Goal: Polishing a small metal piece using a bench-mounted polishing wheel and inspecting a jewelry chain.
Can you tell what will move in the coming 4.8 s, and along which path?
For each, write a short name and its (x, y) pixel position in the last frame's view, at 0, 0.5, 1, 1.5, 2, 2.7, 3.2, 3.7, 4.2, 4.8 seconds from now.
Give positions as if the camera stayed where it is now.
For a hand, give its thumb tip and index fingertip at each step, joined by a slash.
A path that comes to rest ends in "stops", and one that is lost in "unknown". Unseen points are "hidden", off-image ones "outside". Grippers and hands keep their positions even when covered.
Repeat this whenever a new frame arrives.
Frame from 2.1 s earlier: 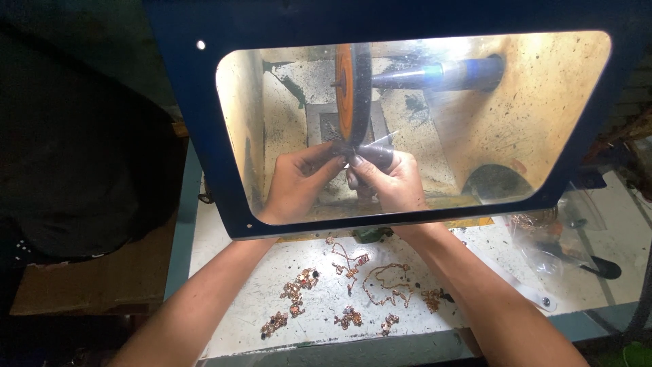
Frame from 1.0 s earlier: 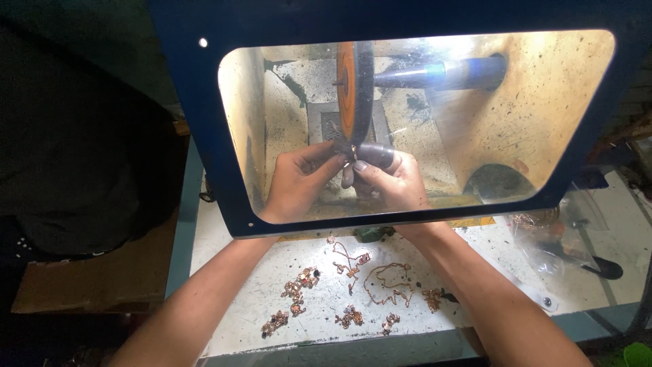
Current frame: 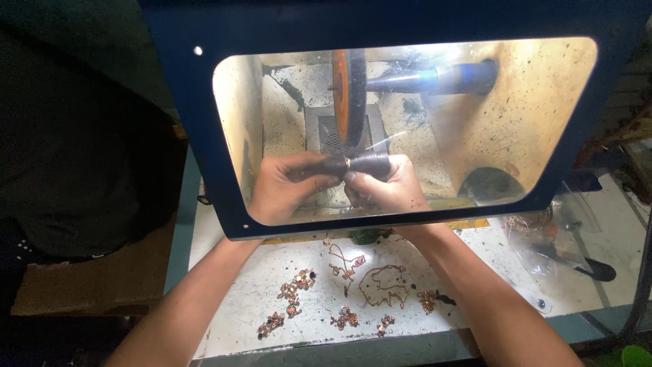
thin rose-gold jewelry chain: (347, 163) (342, 179) (336, 173) (349, 159) (350, 157) (351, 156) (351, 154) (351, 154) (351, 154) (353, 182)
left hand: (342, 178)/(340, 155) (328, 168)/(332, 164) (332, 156)/(326, 147) (347, 171)/(345, 164) (344, 167)/(341, 157) (358, 165)/(348, 144) (353, 164)/(347, 143) (350, 165)/(345, 142) (351, 164)/(347, 144) (339, 192)/(342, 182)
right hand: (341, 171)/(338, 176) (348, 196)/(336, 185) (343, 196)/(333, 192) (347, 169)/(343, 174) (344, 156)/(344, 172) (343, 156)/(344, 171) (345, 153)/(348, 174) (343, 157)/(345, 176) (344, 156)/(342, 171) (380, 197)/(369, 181)

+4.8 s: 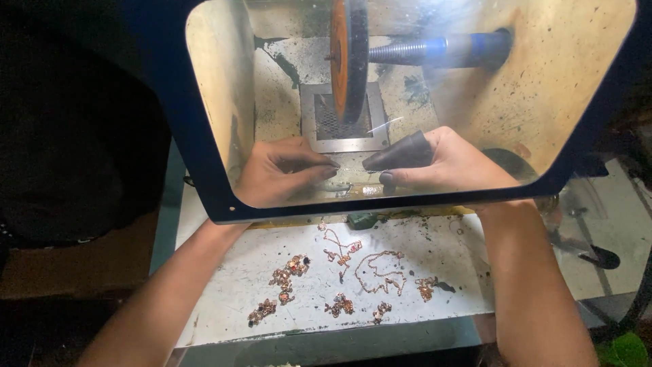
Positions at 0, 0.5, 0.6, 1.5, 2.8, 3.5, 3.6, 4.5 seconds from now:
thin rose-gold jewelry chain: (350, 162) (351, 190) (354, 191) (352, 190) (344, 174) hidden hidden hidden
left hand: (335, 172)/(338, 162) (329, 202)/(335, 189) (334, 206)/(340, 191) (337, 189)/(336, 184) (340, 174)/(340, 169) (334, 200)/(333, 189) (333, 224)/(340, 212) (327, 223)/(313, 225)
right hand: (378, 179)/(367, 161) (378, 192)/(364, 155) (377, 190)/(362, 150) (373, 189)/(360, 153) (343, 178)/(334, 142) (349, 173)/(349, 132) (353, 178)/(349, 138) (355, 187)/(349, 144)

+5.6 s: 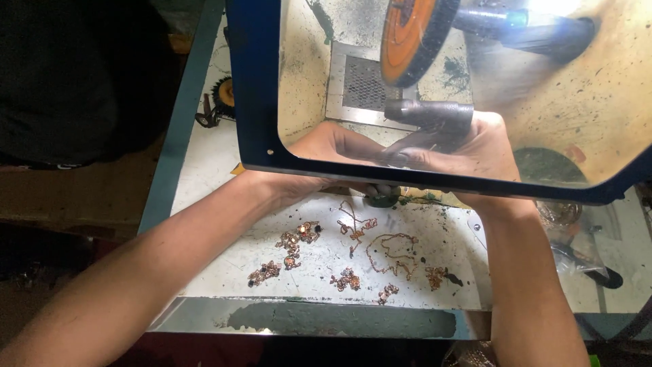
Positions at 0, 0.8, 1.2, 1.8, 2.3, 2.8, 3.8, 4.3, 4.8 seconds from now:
thin rose-gold jewelry chain: hidden (382, 160) (382, 157) (378, 156) (375, 156) (375, 146) (371, 132) (377, 196) (407, 256)
left hand: (392, 172)/(402, 167) (387, 161)/(382, 167) (382, 157)/(379, 168) (378, 155)/(379, 165) (371, 155)/(372, 155) (370, 148)/(374, 140) (371, 134)/(369, 131) (374, 197)/(366, 195) (392, 260)/(376, 266)
right hand: (403, 158)/(400, 117) (393, 154)/(391, 109) (380, 157)/(379, 121) (387, 152)/(381, 91) (388, 149)/(388, 92) (377, 144)/(398, 86) (372, 129)/(403, 67) (378, 185)/(408, 157) (421, 258)/(482, 231)

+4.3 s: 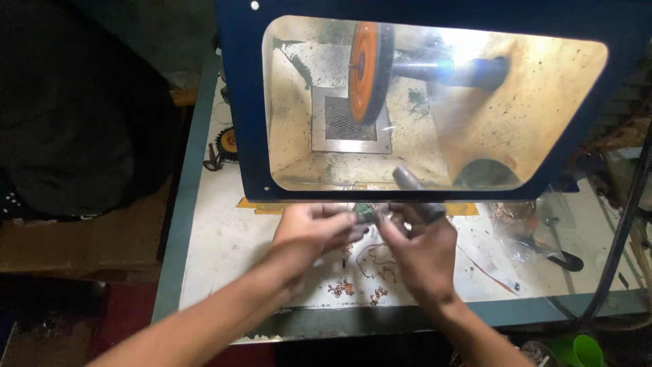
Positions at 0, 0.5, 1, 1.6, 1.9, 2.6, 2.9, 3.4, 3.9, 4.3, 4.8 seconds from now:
thin rose-gold jewelry chain: (367, 216) (390, 263) (420, 313) (428, 346) (432, 361) outside outside outside outside outside outside
left hand: (363, 218)/(358, 215) (378, 267)/(366, 271) (411, 314)/(397, 311) outside/(410, 336) outside/(417, 352) outside outside outside outside outside outside
right hand: (367, 208)/(391, 183) (403, 265)/(445, 240) (428, 319)/(484, 255) (442, 348)/(510, 290) (470, 353)/(450, 357) outside outside (438, 350)/(438, 346) (456, 344)/(454, 357) outside (441, 359)/(438, 293)

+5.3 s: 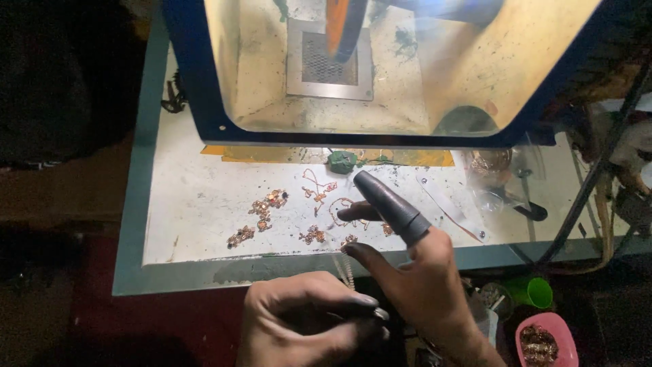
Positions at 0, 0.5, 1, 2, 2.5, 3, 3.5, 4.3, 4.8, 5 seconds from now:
thin rose-gold jewelry chain: (373, 310) (309, 238) (296, 225) (341, 218) (369, 203) (332, 194) (329, 198) (335, 213) stops
left hand: (377, 327)/(370, 306) (307, 251)/(295, 236) (292, 233)/(278, 221) (342, 231)/(336, 216) (363, 209)/(363, 191) (328, 210)/(323, 193) (329, 212)/(327, 203) (335, 224)/(330, 218) stops
right hand: (345, 251)/(365, 179) (410, 253)/(414, 237) (512, 264)/(526, 262) (470, 243)/(482, 248) (454, 226)/(452, 223) (432, 242)/(442, 233) (403, 257)/(417, 242) (338, 218)/(364, 168) (339, 221)/(363, 177) (334, 221)/(353, 185)

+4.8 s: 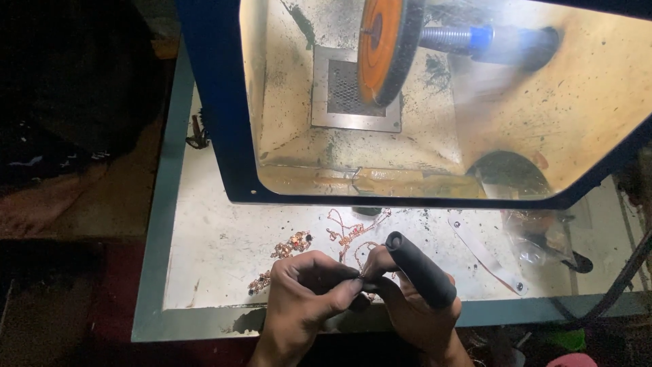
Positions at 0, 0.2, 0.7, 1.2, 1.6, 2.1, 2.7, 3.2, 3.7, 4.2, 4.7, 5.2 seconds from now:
thin rose-gold jewelry chain: (362, 275) (362, 275) (360, 279) (360, 278) (361, 279) (362, 276) (371, 273) (364, 276) (359, 279) (350, 279) (352, 286) (354, 289)
left hand: (363, 284)/(359, 276) (364, 285)/(357, 276) (360, 287)/(357, 278) (362, 288)/(359, 279) (360, 287)/(358, 278) (363, 285)/(359, 277) (360, 283)/(356, 268) (363, 284)/(362, 280) (361, 290)/(363, 290) (359, 297)/(362, 295) (359, 304)/(366, 303) (366, 313)/(368, 308)
right hand: (368, 281)/(397, 240) (362, 281)/(386, 247) (363, 282)/(371, 275) (363, 279)/(393, 250) (370, 273)/(370, 278) (366, 280)/(425, 229) (377, 282)/(435, 218) (370, 290)/(433, 219) (371, 294)/(420, 224) (374, 300)/(417, 228) (375, 302)/(411, 229) (377, 308)/(412, 232)

